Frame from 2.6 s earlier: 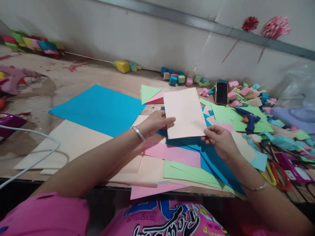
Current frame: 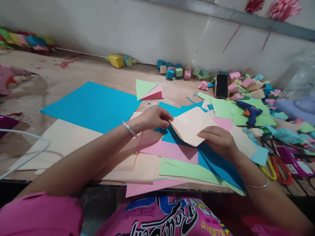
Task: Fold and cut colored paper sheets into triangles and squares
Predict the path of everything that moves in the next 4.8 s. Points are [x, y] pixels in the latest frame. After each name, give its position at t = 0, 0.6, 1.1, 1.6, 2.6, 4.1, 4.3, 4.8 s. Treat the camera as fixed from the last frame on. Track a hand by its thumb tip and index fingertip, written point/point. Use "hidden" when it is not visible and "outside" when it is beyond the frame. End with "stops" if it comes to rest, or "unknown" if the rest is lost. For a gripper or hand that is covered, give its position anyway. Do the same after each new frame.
peach paper sheet: [193, 125] [197, 135] [190, 122] [192, 122] [176, 125] [183, 116] [184, 122] [193, 120]
left hand: [170, 125]/[173, 122] [181, 166]/[183, 163] [161, 114]/[165, 114] [181, 133]/[180, 137] [169, 132]/[164, 136] [173, 123]/[175, 126] [181, 133]/[178, 138] [181, 126]/[175, 127]
right hand: [204, 138]/[198, 137] [211, 131]/[206, 126] [216, 133]/[209, 123] [207, 137]/[205, 126] [203, 136]/[201, 135] [211, 131]/[209, 122] [205, 139]/[196, 135] [216, 130]/[208, 130]

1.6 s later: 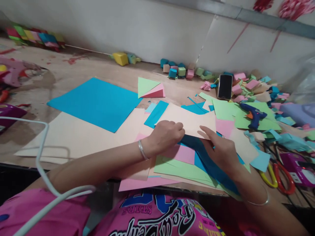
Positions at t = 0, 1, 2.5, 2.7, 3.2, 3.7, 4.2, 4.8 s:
peach paper sheet: [190, 121] [174, 124] [181, 115] [181, 121] [192, 120] [189, 150] [186, 138] [188, 139]
left hand: [178, 133]/[177, 136] [166, 130]/[160, 134] [171, 122]/[173, 125] [177, 132]/[175, 137] [178, 125]/[173, 126] unknown
right hand: [205, 137]/[203, 127] [201, 137]/[199, 136] [209, 132]/[207, 123] [202, 140]/[193, 134] [215, 131]/[206, 131] [225, 128]/[225, 127] [214, 127]/[213, 127] [213, 126]/[212, 127]

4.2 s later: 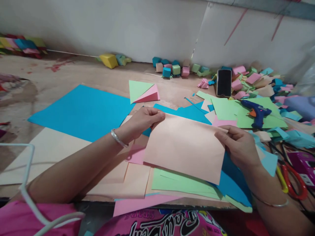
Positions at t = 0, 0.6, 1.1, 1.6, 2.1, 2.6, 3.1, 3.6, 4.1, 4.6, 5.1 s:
peach paper sheet: [186, 147] [188, 148] [200, 118] [182, 127] [184, 127] [184, 127] [185, 132] [206, 174] [188, 130] [192, 124] [193, 140]
left hand: [168, 116]/[156, 124] [167, 119]/[157, 127] [164, 121]/[171, 125] [179, 151]/[179, 152] [177, 148]/[174, 151] [179, 150]/[171, 153] [186, 154]/[177, 156] [173, 124]/[174, 117] [166, 124]/[164, 125] [167, 131]/[168, 124] [173, 156]/[162, 160]
right hand: [216, 133]/[215, 132] [215, 132]/[214, 132] [241, 141]/[236, 141] [197, 151]/[190, 147] [199, 151]/[194, 150] [198, 151]/[192, 150] [200, 149]/[193, 152] [218, 149]/[213, 149] [217, 145]/[215, 134] [207, 145]/[200, 143] [201, 134]/[203, 139]

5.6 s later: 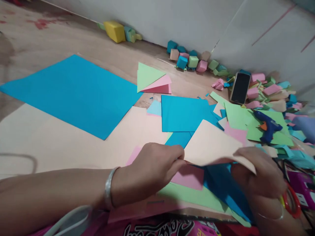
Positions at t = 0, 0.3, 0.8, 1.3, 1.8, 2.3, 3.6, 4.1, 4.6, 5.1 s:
peach paper sheet: [212, 146] [205, 138] [201, 140] [202, 140] [199, 141] stops
left hand: [183, 162]/[176, 164] [176, 148]/[171, 152] [174, 151]/[166, 153] [170, 150]/[166, 153] [163, 152]/[167, 156] [160, 153]/[167, 156] [161, 150]/[167, 155] [166, 148]/[168, 152] [170, 157]/[168, 153] [169, 150]/[164, 155]
right hand: [230, 157]/[231, 151] [218, 142]/[213, 142] [207, 137]/[209, 141] [217, 153]/[222, 162] [208, 144]/[217, 155] [207, 143]/[215, 155] [205, 141]/[214, 153] [206, 142]/[214, 152] [207, 141]/[209, 137] [207, 142]/[210, 137]

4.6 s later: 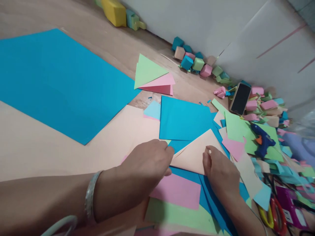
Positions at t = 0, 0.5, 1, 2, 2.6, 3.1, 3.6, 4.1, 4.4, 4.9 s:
peach paper sheet: [197, 153] [197, 153] [197, 153] [200, 153] [201, 153] [202, 153] [204, 154] [204, 153] [204, 153] [210, 156]
left hand: [166, 169]/[163, 165] [164, 161]/[159, 167] [161, 161]/[160, 168] [171, 175]/[179, 165] [163, 183]/[161, 188] [164, 176]/[166, 186] [169, 177]/[168, 183] [180, 176]/[184, 173] [181, 174]/[191, 174] [183, 175]/[194, 173]
right hand: [206, 153]/[209, 148] [206, 153]/[209, 148] [202, 154]/[203, 148] [203, 155]/[200, 144] [203, 154]/[200, 144] [204, 153]/[200, 144] [205, 154]/[201, 145] [206, 154]/[200, 144] [206, 154]/[200, 144] [209, 169]/[202, 157]

